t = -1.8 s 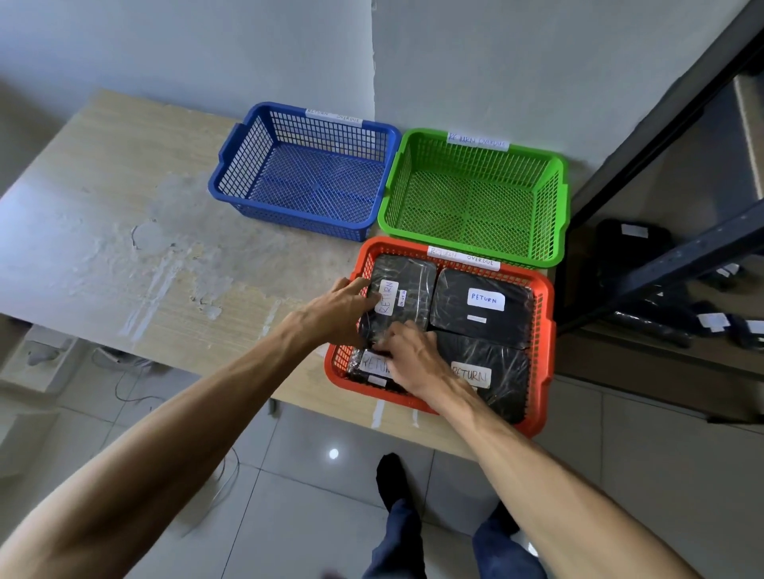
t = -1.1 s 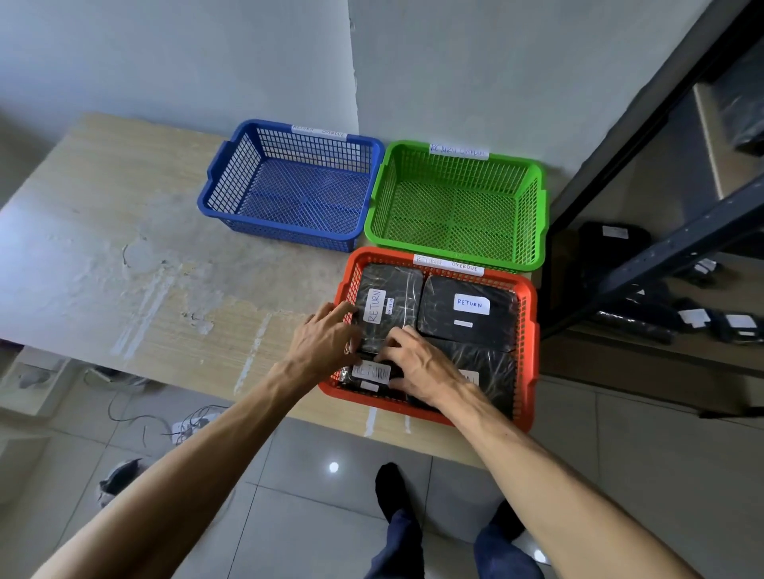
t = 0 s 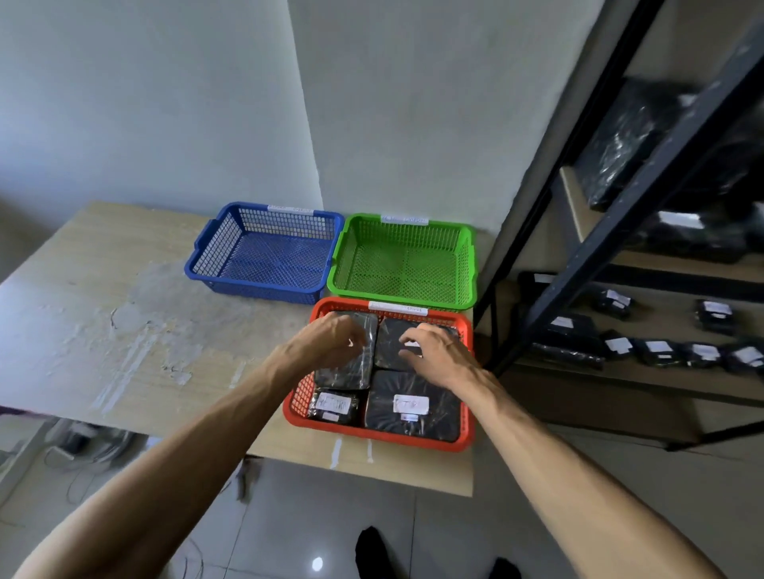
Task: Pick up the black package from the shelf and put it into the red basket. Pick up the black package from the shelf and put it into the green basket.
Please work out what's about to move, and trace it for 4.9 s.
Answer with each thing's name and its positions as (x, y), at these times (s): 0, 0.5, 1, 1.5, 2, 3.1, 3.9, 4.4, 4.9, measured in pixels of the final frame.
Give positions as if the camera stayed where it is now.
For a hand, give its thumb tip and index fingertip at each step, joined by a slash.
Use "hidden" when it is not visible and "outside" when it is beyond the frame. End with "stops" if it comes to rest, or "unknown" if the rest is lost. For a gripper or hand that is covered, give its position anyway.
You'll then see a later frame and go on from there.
flat black package with RETURN label: hidden hidden outside outside outside outside outside outside (580, 297)
left hand: (358, 345)/(363, 344) (478, 341)/(483, 339) outside outside outside outside outside outside (548, 323)/(476, 281)
right hand: (400, 351)/(400, 340) (536, 333)/(526, 321) outside outside outside outside outside outside (581, 286)/(546, 253)

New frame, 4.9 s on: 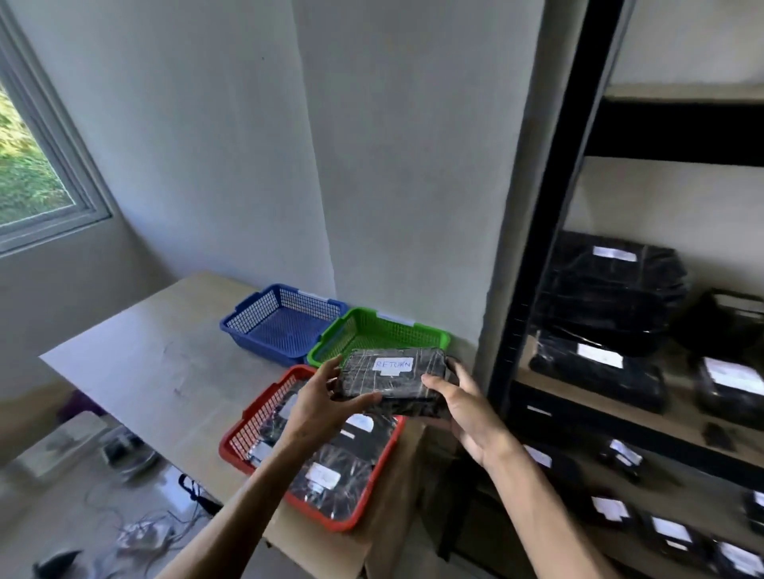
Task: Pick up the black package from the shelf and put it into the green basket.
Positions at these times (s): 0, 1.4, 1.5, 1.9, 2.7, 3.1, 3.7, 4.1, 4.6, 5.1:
flat black package with RETURN label: (394, 378) (356, 374) (355, 373) (349, 360) stops
left hand: (381, 400)/(350, 357) (311, 372)/(334, 345) (311, 371)/(333, 345) (334, 351)/(336, 348) (594, 371)/(603, 386) outside outside outside outside outside
right hand: (417, 375)/(433, 352) (365, 374)/(388, 352) (362, 373)/(386, 350) (374, 359)/(386, 355) (648, 378)/(653, 373) outside outside outside outside outside

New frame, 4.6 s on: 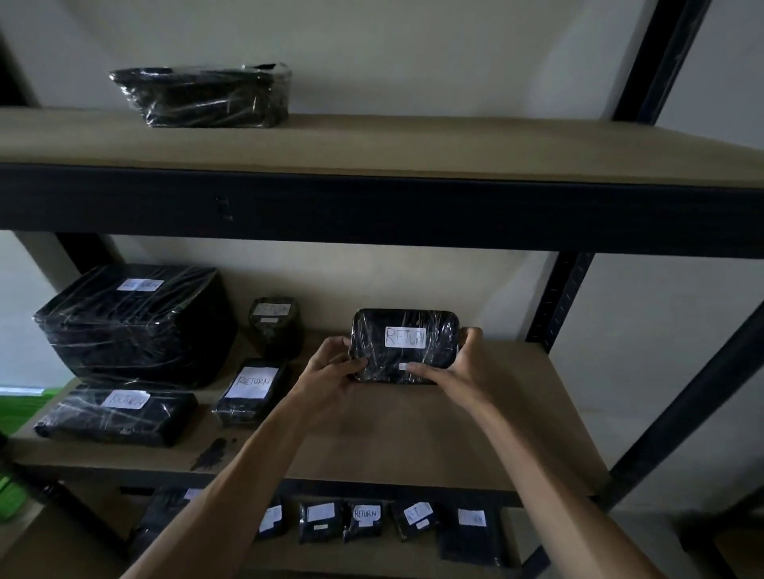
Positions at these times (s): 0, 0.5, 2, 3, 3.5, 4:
rounded black package with two labels: (405, 345) (340, 331) outside outside outside outside
left hand: (368, 362)/(357, 349) (284, 349)/(298, 346) outside outside outside outside
right hand: (403, 366)/(454, 337) (370, 336)/(390, 315) outside outside/(9, 413) outside/(24, 414) outside/(21, 422)

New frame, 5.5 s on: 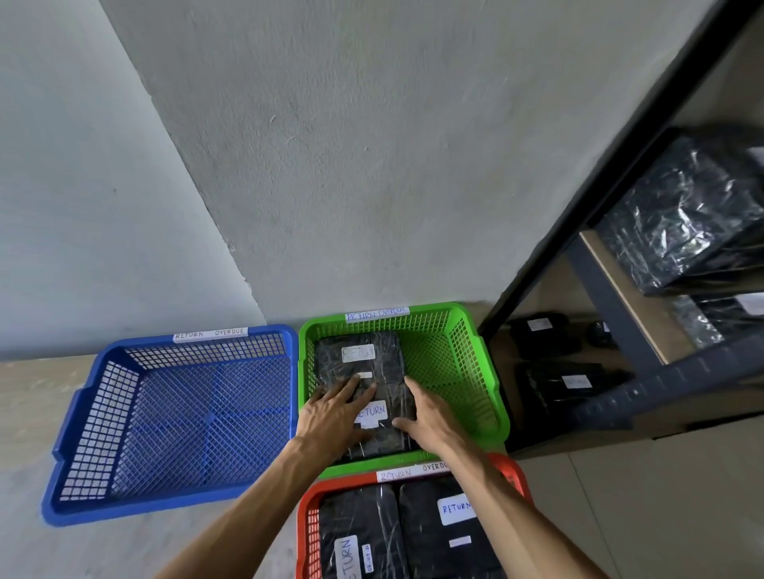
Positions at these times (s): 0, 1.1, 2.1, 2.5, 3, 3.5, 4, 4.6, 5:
narrow black package with large label: hidden outside outside outside outside outside outside outside (508, 406)
left hand: (374, 429)/(376, 377) outside outside outside outside outside outside outside (478, 481)/(458, 449)
right hand: (393, 421)/(410, 373) outside outside outside outside outside outside (678, 523)/(641, 493) (522, 383)/(508, 355)

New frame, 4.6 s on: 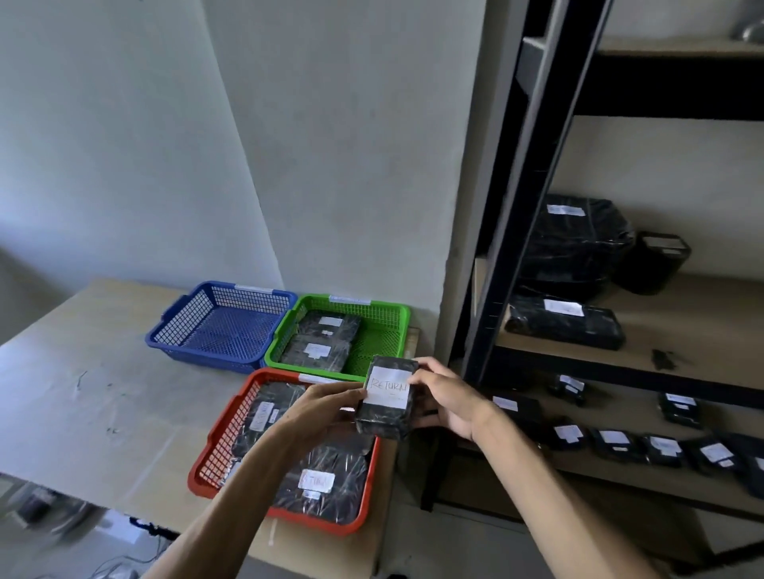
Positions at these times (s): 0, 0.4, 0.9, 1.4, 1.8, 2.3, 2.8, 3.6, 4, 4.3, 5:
narrow black package with large label: (388, 396) (373, 334) (359, 350) (361, 365) stops
tall black wrapped canister package: (651, 263) (651, 263) (651, 263) (651, 263) (651, 263) (651, 263) (651, 263) (651, 263) (657, 261) (660, 263) (716, 279)
left hand: (366, 397)/(375, 397) (338, 368)/(340, 356) (338, 377)/(346, 352) (337, 379)/(344, 358) (339, 365)/(342, 359) (388, 320)/(395, 322) (553, 346)/(569, 354) (686, 267)/(686, 275) (675, 245)/(655, 254) (666, 258)/(655, 248) (751, 313)/(722, 260)
right hand: (408, 381)/(404, 371) (394, 332)/(393, 315) (381, 349)/(371, 332) (384, 366)/(379, 343) (386, 347)/(381, 331) (413, 315)/(408, 312) (600, 328)/(590, 332) (722, 260)/(730, 275) (707, 242)/(699, 247) (697, 254)/(691, 241) (754, 280)/(748, 259)

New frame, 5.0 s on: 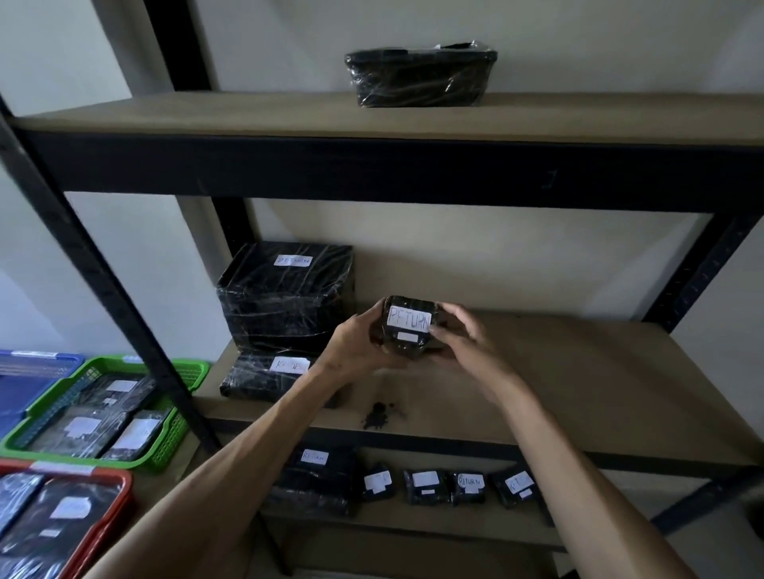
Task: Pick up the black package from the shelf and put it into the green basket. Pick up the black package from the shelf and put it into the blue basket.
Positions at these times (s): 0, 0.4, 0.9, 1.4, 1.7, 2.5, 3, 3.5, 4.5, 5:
tall black wrapped canister package: (408, 327) (273, 416) outside (72, 399) (129, 367) (165, 383) stops
left hand: (413, 367)/(404, 309) (274, 437)/(262, 378) outside (32, 384)/(51, 383) (99, 362)/(111, 355) (124, 404)/(135, 395) (114, 426)/(135, 400) (61, 415)/(81, 405) (194, 551)/(221, 498) (350, 538)/(353, 518)
right hand: (429, 329)/(430, 307) (276, 397)/(289, 366) outside/(23, 476) (82, 384)/(77, 391) (135, 361)/(146, 359) (167, 378)/(190, 373) (148, 394)/(171, 380) (122, 411)/(125, 408) (271, 557)/(309, 512) (430, 518)/(441, 487)

